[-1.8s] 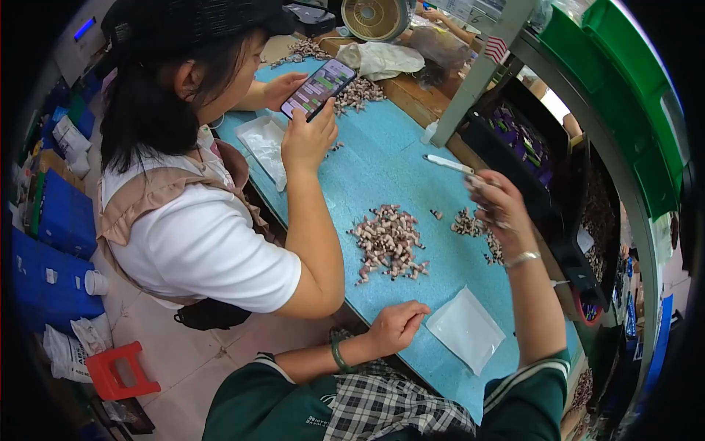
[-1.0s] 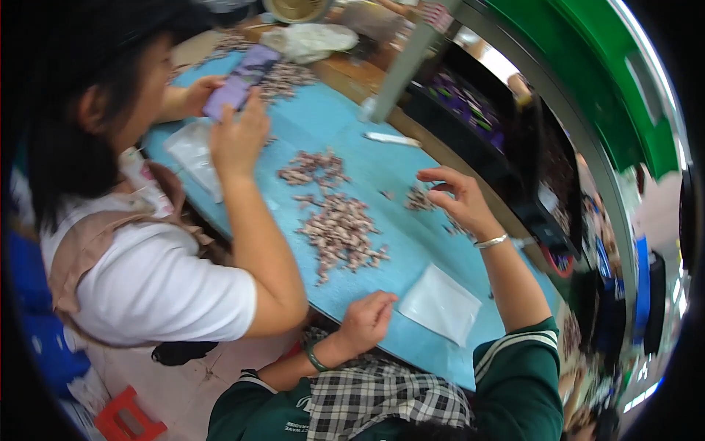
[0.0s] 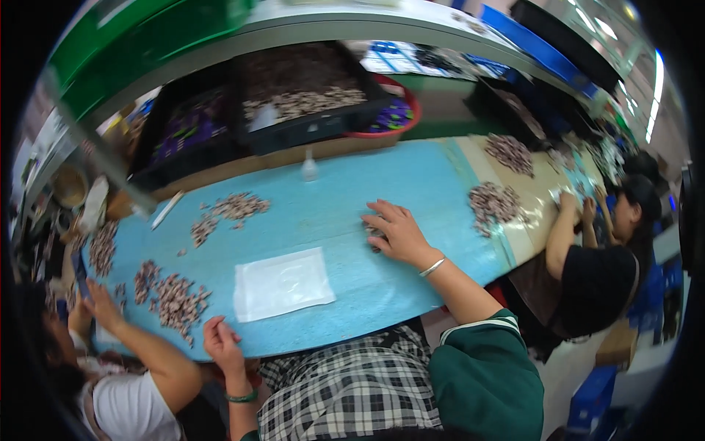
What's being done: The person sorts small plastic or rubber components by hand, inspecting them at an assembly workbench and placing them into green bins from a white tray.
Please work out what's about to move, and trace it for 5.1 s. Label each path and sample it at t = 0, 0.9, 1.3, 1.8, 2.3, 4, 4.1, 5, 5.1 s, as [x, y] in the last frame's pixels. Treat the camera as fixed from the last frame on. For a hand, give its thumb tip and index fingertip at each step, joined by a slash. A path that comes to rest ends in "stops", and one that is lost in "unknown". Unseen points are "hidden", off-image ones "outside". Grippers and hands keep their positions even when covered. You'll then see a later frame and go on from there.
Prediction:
pile of small mauve toy parts: [493, 205] [443, 214] [393, 228] stops
small cream toy limb with dark tip: hidden hidden hidden hidden hidden hidden hidden [235, 270] [250, 284]
small mauve toy body piece: hidden hidden hidden hidden hidden [378, 275] [377, 275] [357, 287] [333, 287]
left hand: [220, 323]/[222, 319] [218, 320]/[221, 317] [221, 318]/[223, 315] [222, 319]/[225, 316] [224, 320]/[227, 316] [192, 248]/[190, 239] [188, 249]/[186, 240] [233, 276]/[232, 266] [245, 291]/[248, 280]
right hand: [377, 236]/[371, 216] [438, 208]/[446, 194] [397, 230]/[401, 207] [410, 247]/[413, 222] [420, 209]/[421, 193] [386, 276]/[383, 269] [385, 278]/[382, 271] [361, 290]/[359, 285] [339, 290]/[337, 286]

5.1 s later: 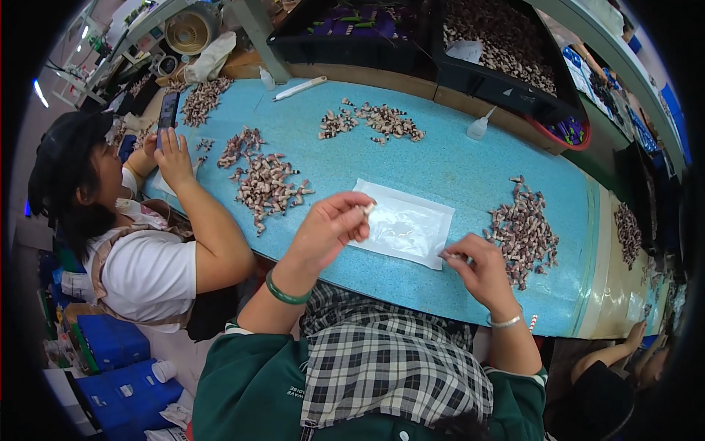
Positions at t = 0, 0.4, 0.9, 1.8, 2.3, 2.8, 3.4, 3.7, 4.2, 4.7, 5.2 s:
small cream toy limb with dark tip: [369, 207] [362, 247] [359, 247] [391, 277] [391, 285] [396, 291] [396, 320] [396, 322] [392, 298] hidden hidden
small mauve toy body piece: [445, 255] [415, 230] [409, 231] [404, 279] [404, 287] [411, 294] [404, 323] [404, 325] [402, 304] hidden hidden
left hand: [359, 212]/[368, 201] [353, 249]/[363, 240] [356, 252]/[357, 246] [386, 279]/[392, 275] [387, 286]/[391, 284] [397, 298]/[392, 300] [396, 329]/[382, 328] [396, 332]/[379, 331] [394, 308]/[385, 310] [298, 201]/[309, 213] [290, 209]/[307, 210]
right hand: [449, 261]/[449, 257] [421, 234]/[422, 229] [415, 234]/[419, 232] [407, 285]/[408, 278] [409, 293]/[409, 286] [413, 300]/[413, 293] [406, 330]/[409, 328] [406, 332]/[410, 330] [406, 315]/[409, 307] [490, 256]/[492, 244] [483, 254]/[483, 246]

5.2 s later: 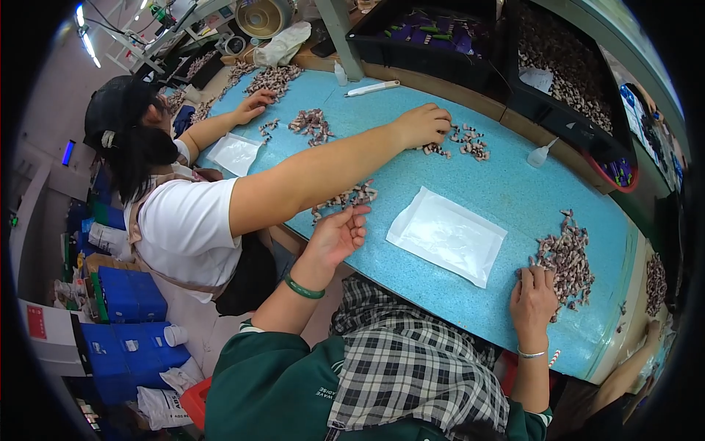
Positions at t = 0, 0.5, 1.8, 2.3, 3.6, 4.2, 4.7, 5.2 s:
small cream toy limb with dark tip: hidden hidden [411, 261] [410, 262] [432, 300] [431, 314] [431, 336] [430, 335]
small mauve toy body piece: hidden [520, 273] [464, 244] [457, 243] [443, 303] [443, 321] [437, 341] [436, 340]
left hand: [349, 205]/[365, 209] [418, 183]/[423, 174] [406, 259]/[411, 260] [404, 265]/[410, 263] [428, 299]/[433, 298] [434, 323]/[420, 327] [429, 345]/[410, 341] [429, 344]/[408, 341]
right hand: [524, 281]/[526, 273] [522, 282]/[526, 273] [467, 251]/[471, 246] [461, 249]/[466, 247] [446, 308]/[448, 302] [443, 327]/[444, 320] [437, 347]/[441, 344] [437, 345]/[440, 342]

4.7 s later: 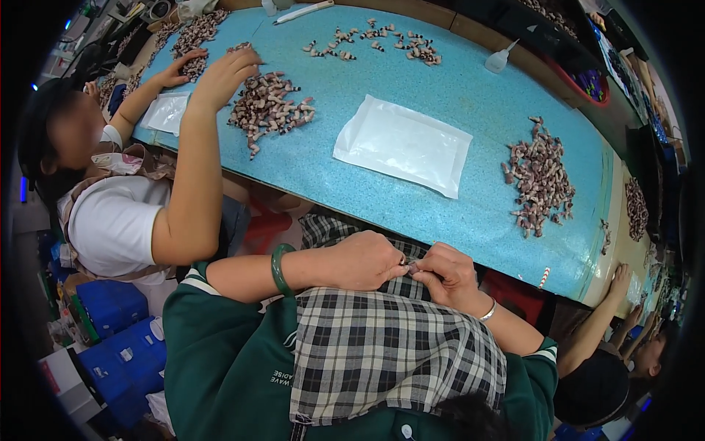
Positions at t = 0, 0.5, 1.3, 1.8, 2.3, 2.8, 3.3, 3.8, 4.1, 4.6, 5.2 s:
small cream toy limb with dark tip: [404, 262] [403, 262] [322, 147] hidden hidden hidden hidden hidden hidden hidden hidden
small mauve toy body piece: [413, 268] [412, 267] [336, 144] hidden hidden hidden hidden hidden hidden hidden hidden
small cream toy limb with dark tip: hidden hidden hidden hidden hidden [385, 78] [388, 80] [354, 158] [354, 164] [367, 177] [386, 202]
small mauve toy body piece: hidden hidden hidden hidden [483, 191] [482, 190] [469, 180] [425, 153] [420, 155] [412, 172] [409, 205]
left hand: [404, 273]/[383, 272] [404, 273]/[380, 273] [327, 157]/[334, 179] [313, 124]/[326, 124] [349, 65]/[349, 56] [375, 75]/[382, 68] [390, 91]/[389, 84] [353, 161]/[370, 153] [349, 164]/[362, 159] [371, 184]/[377, 178] [388, 207]/[395, 203]
right hand: [414, 274]/[418, 270] [413, 272]/[416, 269] [495, 190]/[493, 176] [512, 183]/[511, 176] [489, 200]/[489, 194] [491, 200]/[490, 194] [473, 185]/[475, 179] [430, 160]/[432, 155] [427, 162]/[430, 157] [415, 178]/[413, 174] [412, 212]/[413, 205]

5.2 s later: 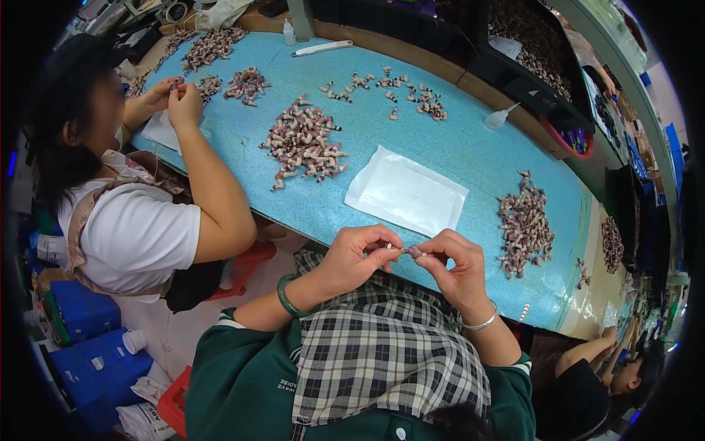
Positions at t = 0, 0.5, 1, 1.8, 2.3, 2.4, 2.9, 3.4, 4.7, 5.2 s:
small cream toy limb with dark tip: [393, 247] [396, 263] [400, 272] [402, 295] [401, 297] [401, 297] [404, 295] [335, 187] [347, 194] [393, 253]
small mauve toy body piece: [414, 251] [411, 268] [414, 279] [410, 300] [409, 302] [409, 303] [412, 301] [350, 187] [360, 184] [409, 257]
left hand: [394, 252]/[401, 248] [397, 267]/[400, 265] [407, 283]/[393, 289] [402, 306]/[383, 305] [401, 307]/[382, 307] [400, 307]/[381, 307] [404, 305]/[384, 305] [339, 193]/[343, 217] [351, 200]/[342, 206] [396, 261]/[385, 275]
right hand: [416, 258]/[418, 251] [416, 273]/[418, 267] [415, 284]/[415, 278] [410, 307]/[415, 303] unknown

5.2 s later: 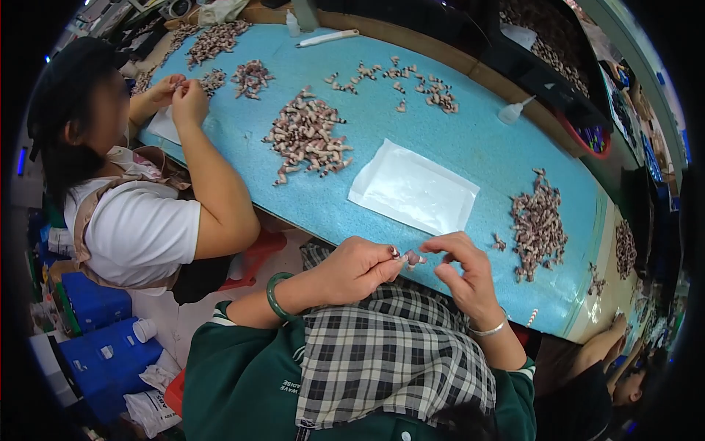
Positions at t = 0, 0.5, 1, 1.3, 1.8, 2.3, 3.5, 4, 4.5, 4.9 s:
small cream toy limb with dark tip: [397, 254] [401, 286] [401, 304] [401, 304] [372, 232] hidden hidden hidden hidden hidden
small mauve toy body piece: [413, 259] [414, 293] [410, 311] [410, 311] [389, 237] hidden hidden hidden hidden hidden
small cream toy limb with dark tip: hidden hidden hidden hidden hidden hidden [403, 174] [394, 213] [369, 210] [373, 213]
small mauve toy body piece: [499, 243] [499, 243] [499, 243] [499, 243] [499, 243] [493, 244] [493, 244] [459, 224] [434, 200] [421, 199]
left hand: [399, 262]/[388, 276] [405, 299]/[384, 304] [402, 317]/[375, 316] [403, 316]/[377, 314] [372, 240]/[367, 258] [306, 122]/[316, 121] [398, 165]/[406, 165] [387, 210]/[397, 205] [363, 212]/[370, 209] [366, 218]/[371, 213]
right hand: [432, 266]/[430, 250] [414, 301]/[415, 296] [410, 318]/[414, 316] [409, 319]/[413, 317] [448, 272]/[450, 256] [494, 251]/[499, 235] [490, 252]/[500, 245] [461, 235]/[462, 223] [440, 207]/[442, 202] [428, 208]/[430, 202]

